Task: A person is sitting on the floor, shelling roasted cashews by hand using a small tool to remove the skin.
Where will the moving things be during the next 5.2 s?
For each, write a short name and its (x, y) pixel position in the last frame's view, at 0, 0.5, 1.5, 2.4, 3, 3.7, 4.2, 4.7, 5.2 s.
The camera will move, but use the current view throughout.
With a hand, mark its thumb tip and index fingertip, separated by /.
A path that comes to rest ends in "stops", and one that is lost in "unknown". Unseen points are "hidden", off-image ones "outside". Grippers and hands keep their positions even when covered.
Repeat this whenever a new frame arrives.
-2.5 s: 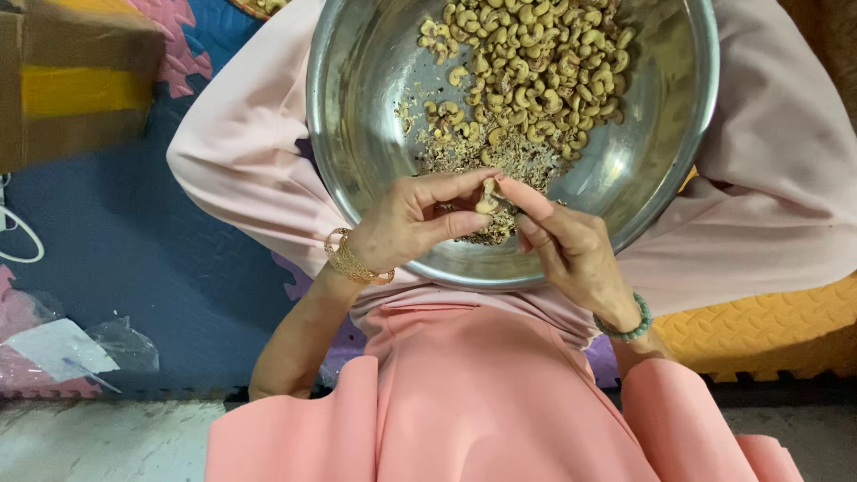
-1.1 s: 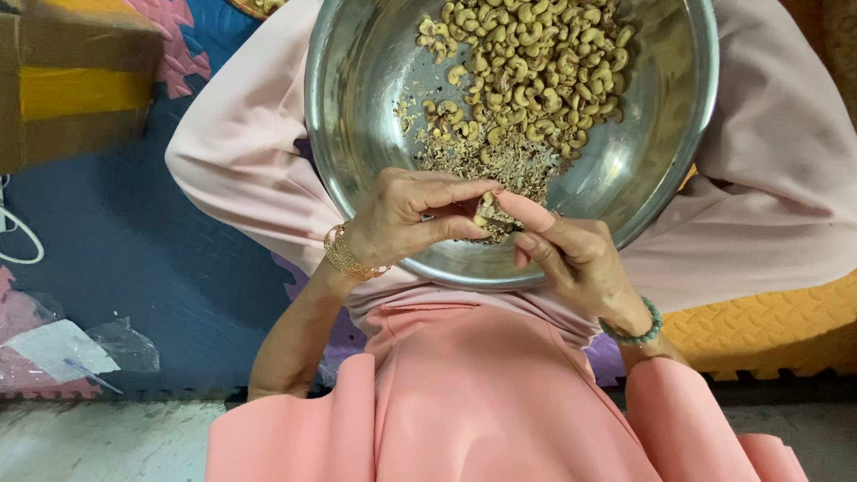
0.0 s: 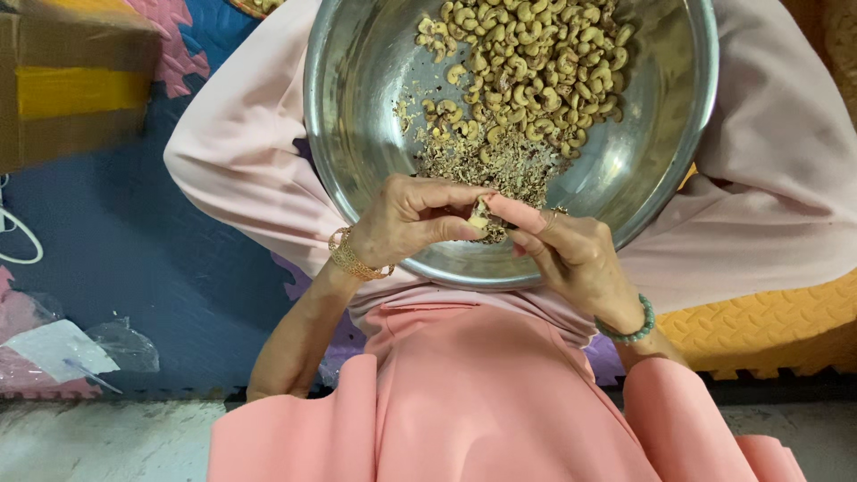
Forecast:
pale cashew nut: (478, 216) (478, 214) (484, 201) (481, 203) (497, 204) (491, 211) (487, 205) (502, 215) (491, 195)
small peeling knife: (503, 225) (502, 224) (518, 208) (513, 223) (517, 219) (515, 228) (507, 228) (507, 225) (507, 216)
left hand: (477, 234)/(490, 193) (477, 225)/(488, 190) (471, 197)/(497, 183) (469, 187)/(484, 177) (492, 221)/(502, 184) (480, 223)/(496, 188) (474, 200)/(490, 179) (484, 216)/(502, 196) (476, 202)/(489, 180)
right hand: (513, 232)/(492, 196) (514, 235)/(493, 201) (531, 222)/(508, 188) (527, 235)/(501, 207) (530, 231)/(514, 184) (533, 242)/(512, 196) (516, 238)/(504, 190) (521, 235)/(504, 187) (520, 231)/(515, 182)

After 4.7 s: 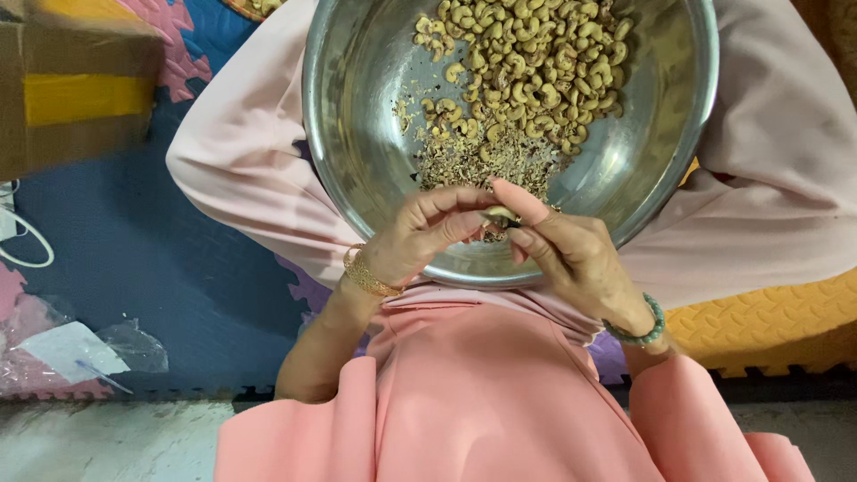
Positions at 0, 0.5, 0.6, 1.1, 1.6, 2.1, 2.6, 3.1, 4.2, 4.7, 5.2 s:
pale cashew nut: (499, 213) (489, 193) (491, 193) (491, 193) (492, 193) (490, 193) (488, 177) (485, 177) (485, 188) (488, 184) (482, 180)
small peeling knife: (505, 224) (505, 214) (511, 214) (510, 215) (514, 216) (514, 206) (510, 197) (516, 198) (514, 201) (517, 197) (506, 203)
left hand: (481, 215)/(500, 195) (473, 201)/(487, 178) (473, 202)/(490, 179) (476, 203)/(491, 181) (477, 205)/(489, 183) (477, 203)/(487, 184) (474, 187)/(486, 167) (468, 193)/(479, 171) (467, 197)/(477, 177) (469, 190)/(485, 169) (466, 192)/(479, 167)
right hand: (519, 233)/(500, 185) (518, 229)/(512, 180) (522, 228)/(511, 178) (524, 229)/(513, 177) (525, 226)/(513, 175) (521, 215)/(505, 177) (522, 201)/(499, 166) (520, 213)/(512, 161) (525, 214)/(504, 172) (525, 212)/(512, 161) (507, 214)/(499, 162)

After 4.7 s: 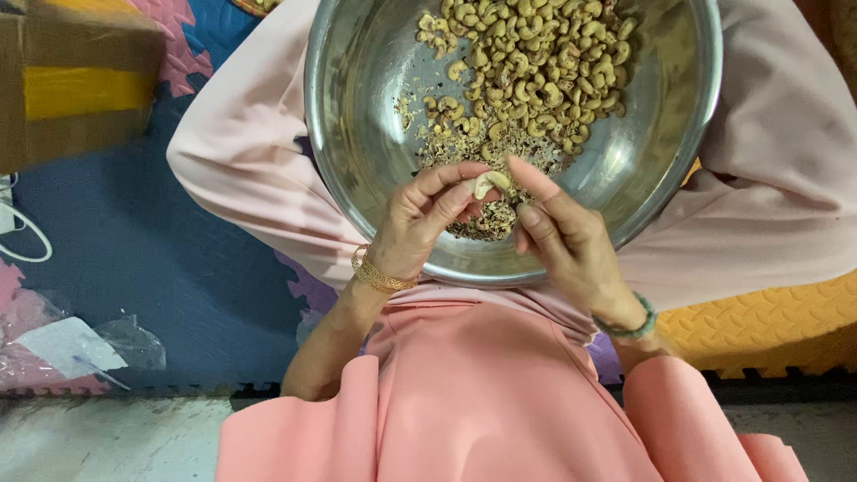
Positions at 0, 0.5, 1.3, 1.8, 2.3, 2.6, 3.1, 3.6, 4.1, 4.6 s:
small peeling knife: (520, 195) (509, 201) (511, 197) (507, 196) (502, 206) (514, 196) (519, 205) (511, 213) stops
left hand: (472, 188)/(488, 166) (468, 189)/(482, 165) (472, 187)/(483, 164) (465, 174)/(481, 157) (470, 166)/(483, 166) (467, 166)/(482, 171) (476, 190)/(490, 162) (478, 190)/(486, 163) (480, 193)/(486, 167) (476, 201)/(480, 176)
right hand: (527, 210)/(514, 159) (509, 212)/(502, 159) (510, 207)/(499, 164) (518, 210)/(499, 173) (513, 221)/(493, 191) (527, 212)/(509, 174) (524, 217)/(515, 168) (523, 224)/(516, 174) (525, 225)/(516, 177) (520, 227)/(510, 179)

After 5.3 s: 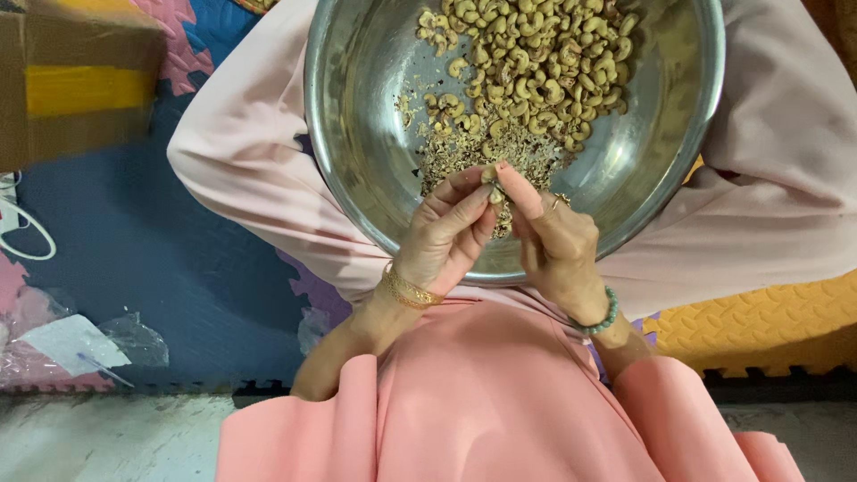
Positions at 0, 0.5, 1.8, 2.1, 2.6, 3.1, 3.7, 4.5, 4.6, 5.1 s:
pale cashew nut: (491, 185) (493, 184) (486, 181) (476, 174) (481, 175) (474, 169) (475, 169) (477, 173) (477, 174) (482, 185)
small peeling knife: (505, 197) (505, 196) (506, 210) (499, 214) (499, 202) (494, 192) (490, 190) (491, 192) (493, 193) (499, 198)
left hand: (483, 196)/(483, 171) (481, 187)/(484, 169) (461, 183)/(472, 161) (457, 176)/(472, 148) (467, 176)/(472, 146) (467, 171)/(467, 148) (470, 172)/(471, 151) (475, 171)/(477, 151) (476, 173)/(478, 153) (473, 179)/(484, 155)
right hand: (515, 208)/(497, 180) (517, 208)/(502, 173) (521, 225)/(508, 182) (515, 230)/(501, 188) (514, 218)/(500, 179) (511, 208)/(497, 173) (510, 206)/(493, 181) (512, 203)/(493, 175) (509, 202)/(490, 174) (515, 207)/(498, 179)

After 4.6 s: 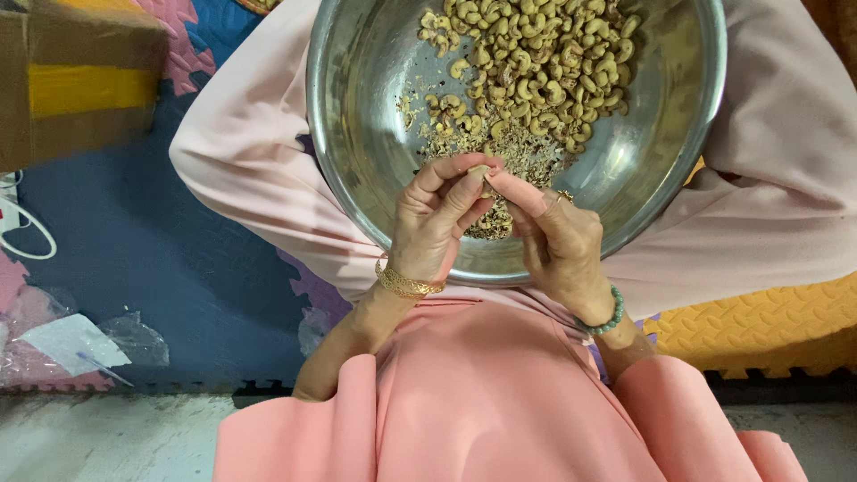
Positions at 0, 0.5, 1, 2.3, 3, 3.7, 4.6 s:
pale cashew nut: (479, 175) (484, 186) (480, 184) (485, 191) (483, 200) (482, 200) (479, 179)
small peeling knife: (495, 194) (501, 199) (499, 200) (502, 202) (507, 209) (514, 200) (499, 198)
left hand: (478, 174)/(480, 154) (476, 180)/(486, 156) (470, 177)/(477, 154) (477, 179)/(485, 161) (488, 217)/(490, 166) (474, 218)/(484, 176) (470, 187)/(470, 161)
right hand: (511, 203)/(492, 175) (517, 208)/(500, 180) (513, 210)/(497, 177) (520, 207)/(496, 183) (519, 216)/(498, 183) (535, 212)/(508, 184) (512, 214)/(500, 174)

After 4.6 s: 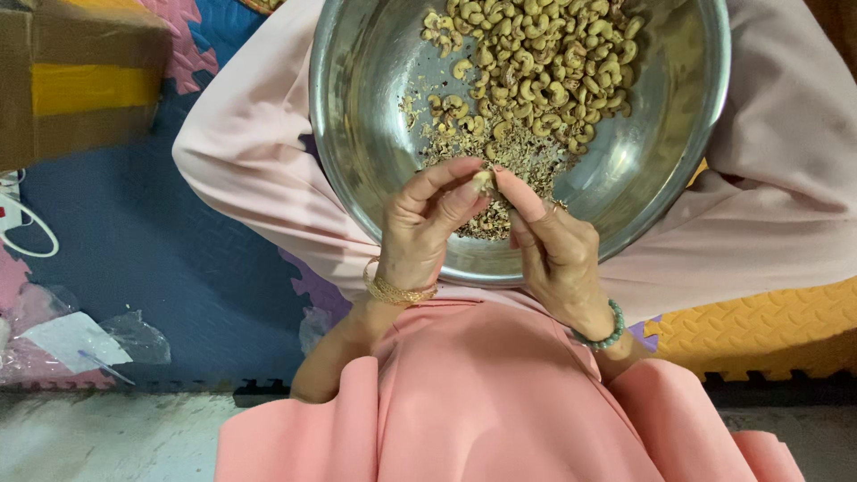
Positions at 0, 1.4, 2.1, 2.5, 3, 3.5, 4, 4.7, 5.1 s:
pale cashew nut: (482, 179) (483, 183) (483, 175) (477, 176) (481, 184) (489, 191) (485, 192) (487, 195) (491, 196)
small peeling knife: (502, 198) (500, 200) (518, 189) (497, 195) (506, 198) (507, 204) (505, 204) (507, 204) (514, 204)
left hand: (473, 187)/(473, 162) (471, 197)/(470, 173) (464, 184)/(468, 157) (473, 186)/(470, 160) (473, 191)/(475, 164) (480, 188)/(487, 166) stops
right hand: (515, 215)/(504, 174) (507, 212)/(496, 167) (531, 200)/(517, 157) (509, 208)/(495, 169) (519, 207)/(500, 176) (522, 215)/(502, 180) (518, 213)/(500, 180) (526, 215)/(502, 182) (524, 207)/(499, 182)

